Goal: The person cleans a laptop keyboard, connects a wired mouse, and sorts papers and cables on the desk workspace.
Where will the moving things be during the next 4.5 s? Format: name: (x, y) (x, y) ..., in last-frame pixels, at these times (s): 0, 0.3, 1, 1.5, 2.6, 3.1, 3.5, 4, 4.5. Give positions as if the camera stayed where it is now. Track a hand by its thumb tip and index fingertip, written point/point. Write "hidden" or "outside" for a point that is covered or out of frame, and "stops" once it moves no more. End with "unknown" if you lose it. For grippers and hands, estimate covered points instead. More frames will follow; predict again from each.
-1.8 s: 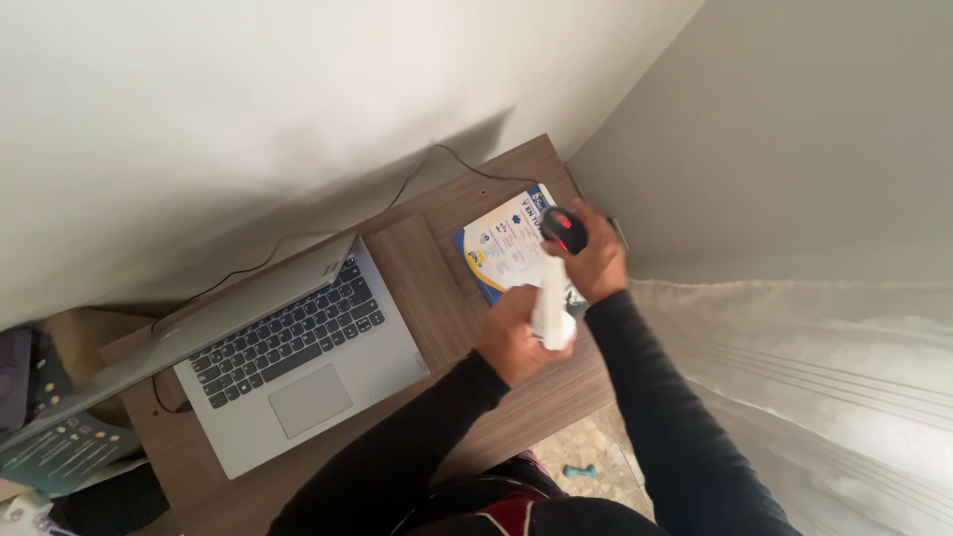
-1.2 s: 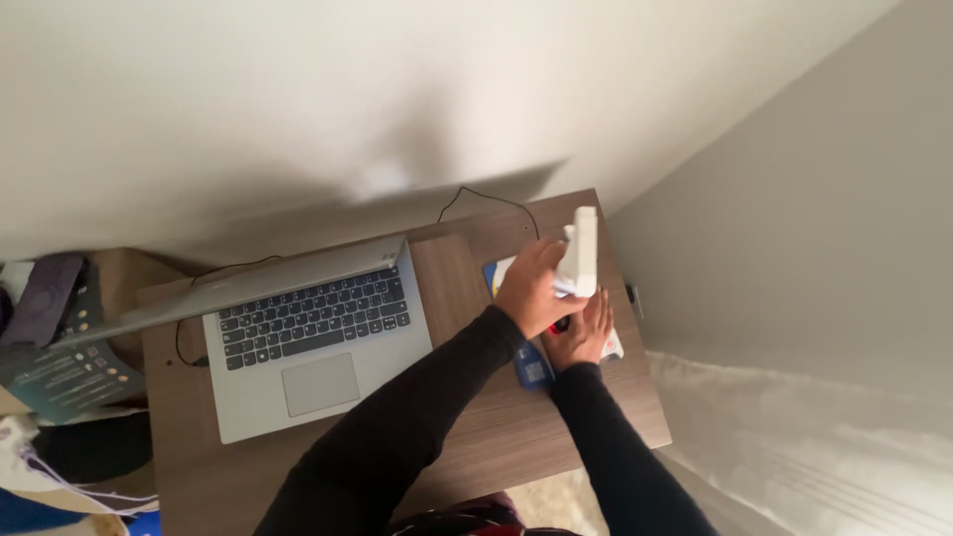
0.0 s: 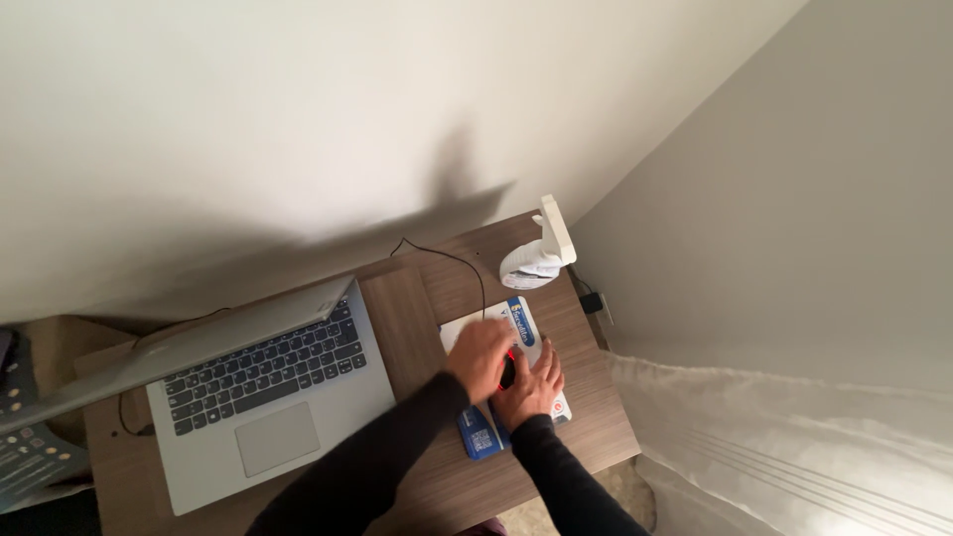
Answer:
black and red wired mouse: (506, 368) (510, 374) (476, 320) (511, 393) (506, 375) stops
mouse pad with printed and dark gray sides: (503, 375) (494, 386) (525, 392) (537, 406) (512, 372) stops
left hand: (501, 356)/(509, 328) (496, 378)/(507, 353) (466, 354)/(461, 312) (487, 399)/(512, 376) (478, 473)/(498, 432) outside/(272, 530) outside outside outside
right hand: (487, 376)/(516, 348) (502, 395)/(542, 340) (490, 433)/(487, 396) (544, 460)/(605, 448) (520, 443)/(559, 416) (343, 530)/(337, 490) outside outside outside

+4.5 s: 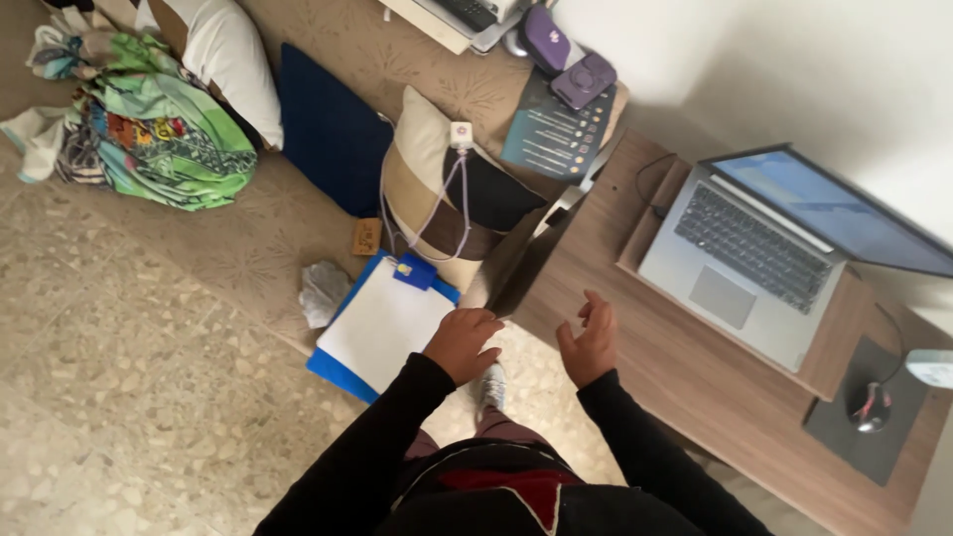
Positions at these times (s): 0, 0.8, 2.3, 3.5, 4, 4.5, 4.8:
blue plastic cup: (414, 271) (414, 271) (442, 246) (480, 400) outside (689, 476) (708, 382)
silver pen: hidden hidden (415, 249) (481, 372) (642, 529) (700, 464) (727, 375)
left hand: (496, 351)/(500, 325) (344, 302)/(344, 280) (422, 271)/(423, 250) (478, 378)/(508, 359) outside/(641, 501) (646, 491)/(685, 436) (666, 403)/(698, 362)
right hand: (566, 323)/(586, 292) (490, 329)/(510, 306) (443, 264)/(447, 237) (450, 390)/(513, 401) (580, 520)/(657, 534) (640, 477)/(709, 461) (677, 417)/(736, 391)

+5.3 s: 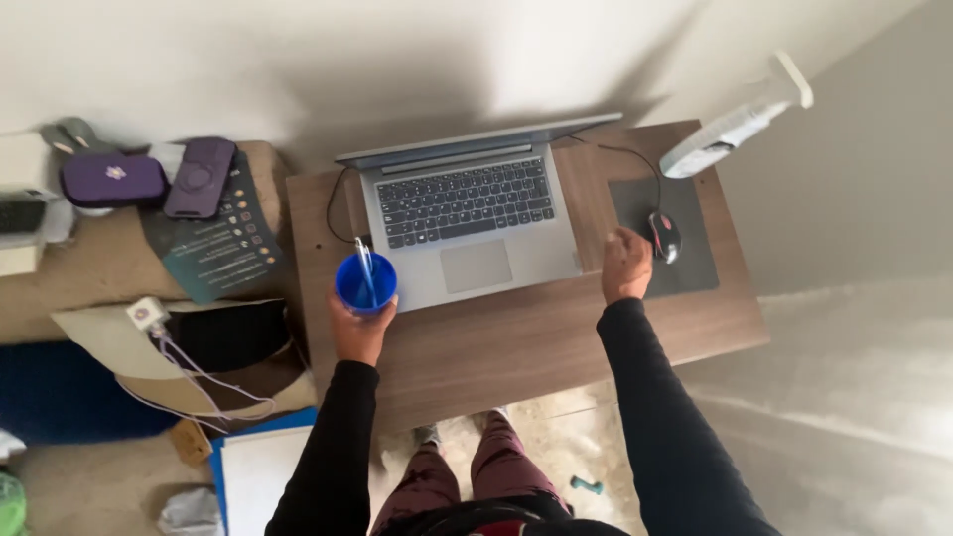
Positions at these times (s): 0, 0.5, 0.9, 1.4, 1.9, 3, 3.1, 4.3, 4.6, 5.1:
blue plastic cup: (365, 283) (373, 270) (381, 274) (304, 245) (298, 204) (323, 200) stops
silver pen: (365, 266) (376, 252) (382, 255) (295, 226) (291, 187) (317, 184) stops
left hand: (395, 295)/(347, 271) (405, 282)/(352, 265) (410, 284)/(361, 269) (338, 254)/(280, 244) (324, 221)/(278, 200) (323, 302)/(291, 272) (319, 314)/(285, 287) outside outside outside
right hand: (611, 238)/(621, 231) (609, 219)/(613, 223) (614, 225)/(621, 227) (564, 240)/(573, 230) (452, 283)/(456, 264) (414, 310)/(415, 288) (408, 315)/(409, 291) outside/(282, 515) outside/(286, 530) outside

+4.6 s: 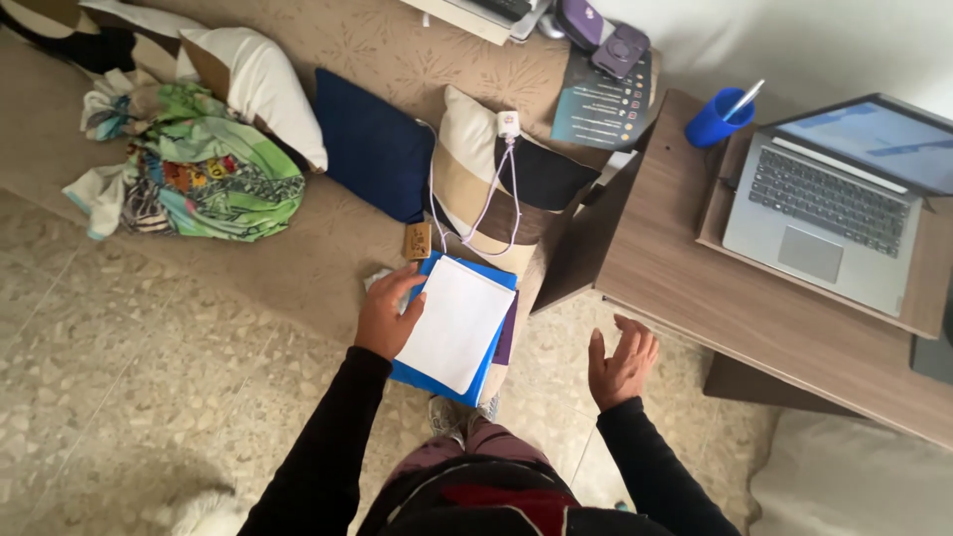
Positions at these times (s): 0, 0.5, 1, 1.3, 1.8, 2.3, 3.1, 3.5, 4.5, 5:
stack of white papers: (454, 325) (454, 325) (454, 325) (454, 325) (467, 322) (472, 319) (510, 373) (511, 422) (635, 471) (688, 475)
blue plastic folder: (453, 329) (453, 329) (453, 329) (453, 329) (453, 329) (466, 308) (455, 316) (463, 355) (646, 510) (728, 521)
left hand: (422, 298)/(422, 280) (429, 289)/(428, 272) (377, 289)/(381, 276) (389, 322)/(389, 305) (426, 346)/(420, 326) (429, 347)/(426, 330) (432, 349)/(435, 342) (430, 343)/(441, 341) (592, 436)/(611, 409) (666, 430)/(683, 404)
right hand: (597, 333)/(616, 317) (584, 331)/(604, 316) (515, 367)/(534, 359) (486, 377)/(502, 366) (488, 366)/(505, 362) (489, 354)/(498, 344) (516, 409)/(524, 402) (514, 472)/(524, 463) outside/(640, 531) outside/(725, 534)

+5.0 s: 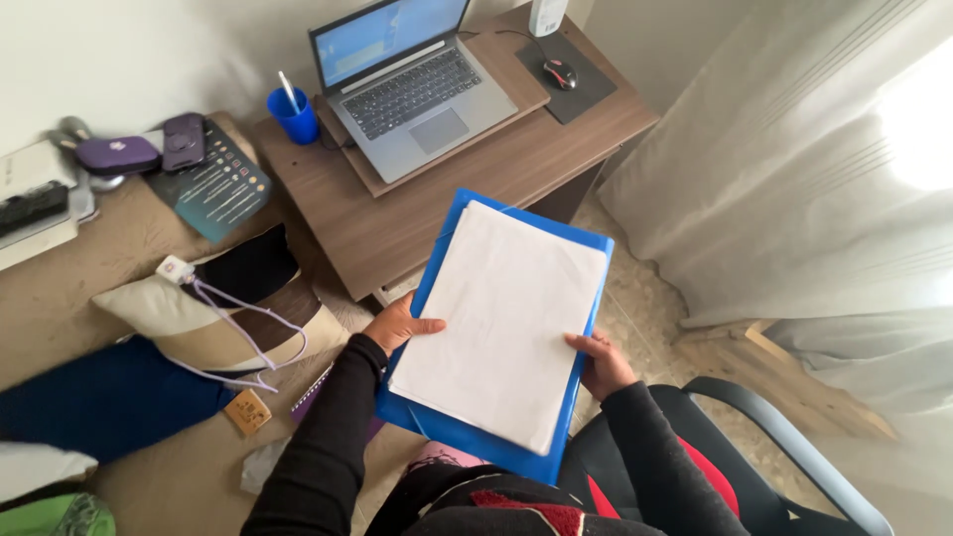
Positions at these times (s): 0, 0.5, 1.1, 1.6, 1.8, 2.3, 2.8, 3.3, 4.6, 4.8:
stack of white papers: (500, 325) (508, 250) (530, 223) (519, 208) (518, 206) (517, 206) (518, 206) (509, 191) (509, 154) (507, 156)
blue plastic folder: (496, 335) (504, 249) (533, 216) (518, 198) (518, 195) (516, 198) (513, 199) (507, 185) (489, 162) (486, 162)
left hand: (442, 324)/(445, 292) (456, 220)/(447, 217) (463, 199)/(451, 194) (484, 202)/(468, 172) (472, 185)/(459, 171) (430, 161)/(431, 167) (436, 155)/(429, 157) (436, 142)/(429, 143) (437, 152)/(427, 156) (436, 157)/(426, 160)
right hand: (570, 336)/(559, 325) (554, 255)/(549, 251) (563, 225)/(559, 226) (549, 213)/(539, 221) (552, 209)/(537, 220) (545, 210)/(532, 219) (543, 207)/(532, 215) (525, 185)/(514, 194) (476, 141)/(473, 155) (473, 144)/(470, 159)

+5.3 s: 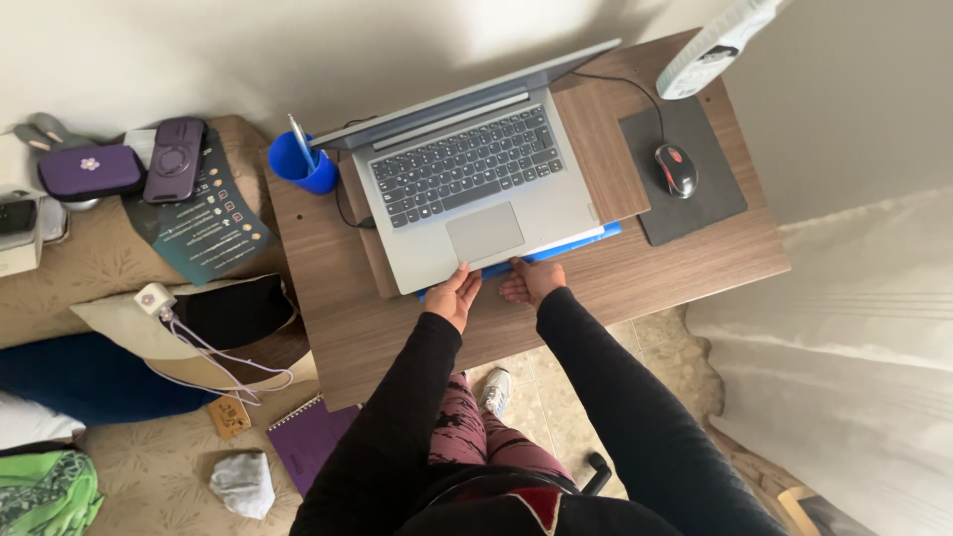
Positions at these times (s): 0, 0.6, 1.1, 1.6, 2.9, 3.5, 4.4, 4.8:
blue plastic folder: (524, 259) (506, 273) stops
white charger with lilac cable: (153, 299) (153, 299) (153, 299) (153, 299) (153, 299) (204, 421) outside outside
left hand: (463, 267)/(461, 261) (457, 306)/(468, 307) (406, 400)/(418, 389) (299, 510)/(314, 492) (99, 515)/(128, 493) (72, 512)/(98, 487) outside outside
right hand: (513, 257)/(511, 274) (520, 306)/(519, 326) (442, 357)/(448, 376) (327, 458)/(337, 474) (203, 328)/(219, 314) (133, 465)/(135, 469) outside outside

